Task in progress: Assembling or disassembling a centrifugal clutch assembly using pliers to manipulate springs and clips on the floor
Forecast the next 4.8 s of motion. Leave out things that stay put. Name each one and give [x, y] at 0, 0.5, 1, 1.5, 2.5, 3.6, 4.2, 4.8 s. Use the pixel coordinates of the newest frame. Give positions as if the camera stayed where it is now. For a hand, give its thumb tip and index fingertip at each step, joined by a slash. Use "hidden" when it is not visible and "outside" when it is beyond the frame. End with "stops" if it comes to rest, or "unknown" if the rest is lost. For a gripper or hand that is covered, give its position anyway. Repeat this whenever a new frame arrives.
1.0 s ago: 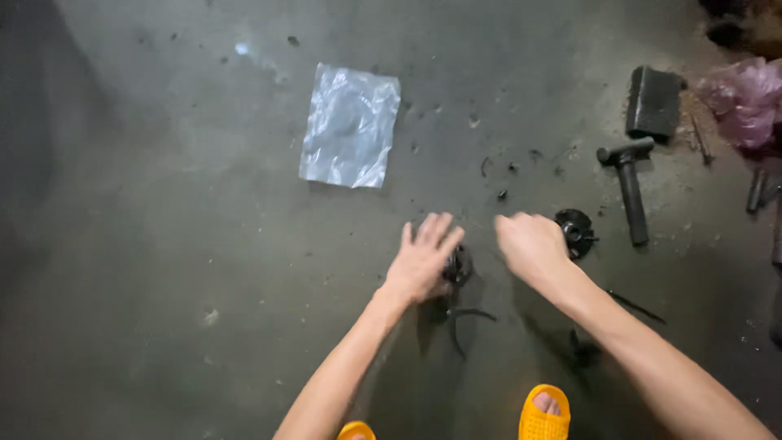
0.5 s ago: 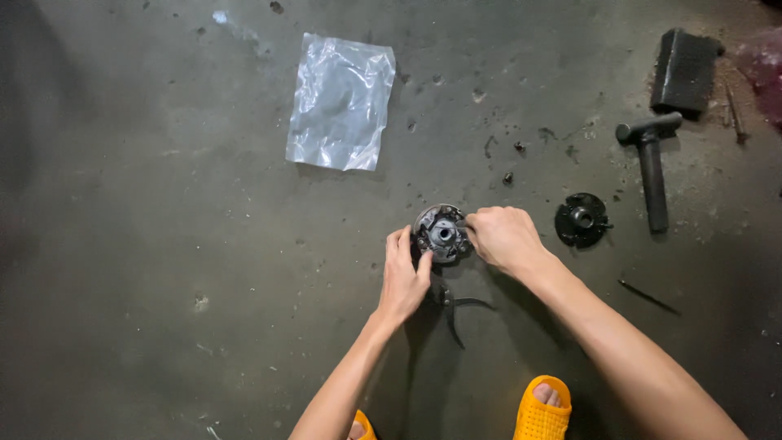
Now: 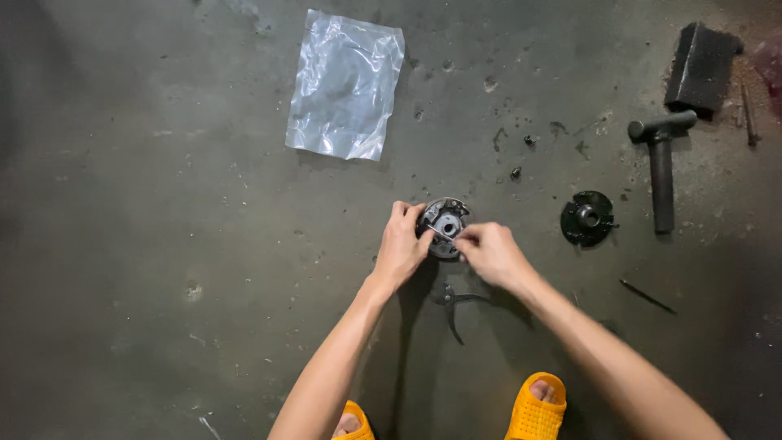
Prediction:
silver centrifugal clutch assembly: [445, 229] [443, 225] [439, 226] [446, 228] [451, 227] [442, 238] [463, 228] [458, 222]
metal pliers with curved handles: [453, 304] [453, 304] [453, 304] [453, 304] [453, 304] [453, 304] [453, 304] [497, 319]
thin metal spring hook: [444, 235] [439, 233] hidden hidden [445, 233] hidden [564, 251] [564, 251]
left hand: [432, 234]/[424, 208] [429, 231]/[422, 211] [426, 228]/[420, 217] [441, 244]/[439, 201] [438, 234]/[429, 207] [420, 225]/[420, 222] [443, 229]/[433, 213] [449, 256]/[469, 188]
right hand: [461, 246]/[457, 247] [451, 247]/[444, 246] [448, 228]/[452, 233] [496, 213]/[496, 219] [465, 248]/[463, 247] [425, 214]/[426, 210] [505, 334]/[514, 292] [507, 329]/[507, 315]

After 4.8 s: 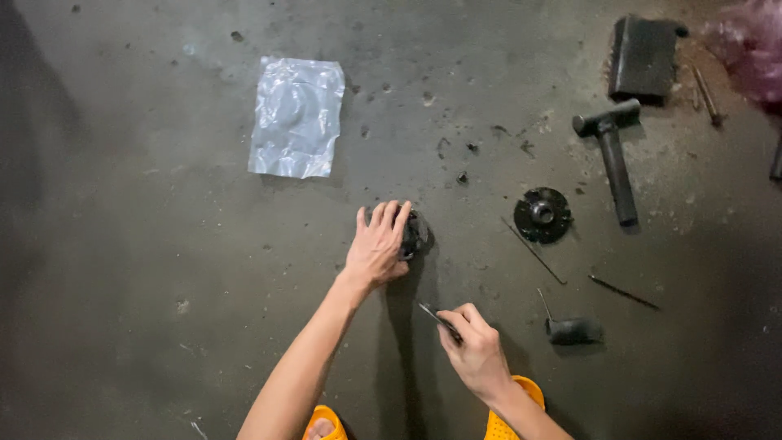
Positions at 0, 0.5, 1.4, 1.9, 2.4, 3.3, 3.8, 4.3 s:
silver centrifugal clutch assembly: [404, 235] [399, 230] [392, 225] [395, 226] [386, 219] [380, 230] stops
metal pliers with curved handles: [442, 323] [430, 241] [424, 209] [415, 222] [431, 212] [511, 311] stops
clear plastic bag: [297, 119] [297, 119] [297, 119] [297, 119] [297, 119] [205, 154] [185, 214] [185, 214]
left hand: [404, 268]/[404, 201] [404, 256]/[373, 205] [399, 249]/[362, 199] [382, 248]/[373, 195] [395, 243]/[363, 199] [293, 216]/[265, 184] [380, 277]/[366, 242] [319, 291]/[310, 253]
right hand: [441, 330]/[438, 316] [419, 229]/[408, 229] [411, 192]/[400, 196] [406, 212]/[404, 215] [421, 207]/[421, 223] [456, 317]/[453, 306] [525, 238]/[564, 195] [559, 230]/[573, 218]

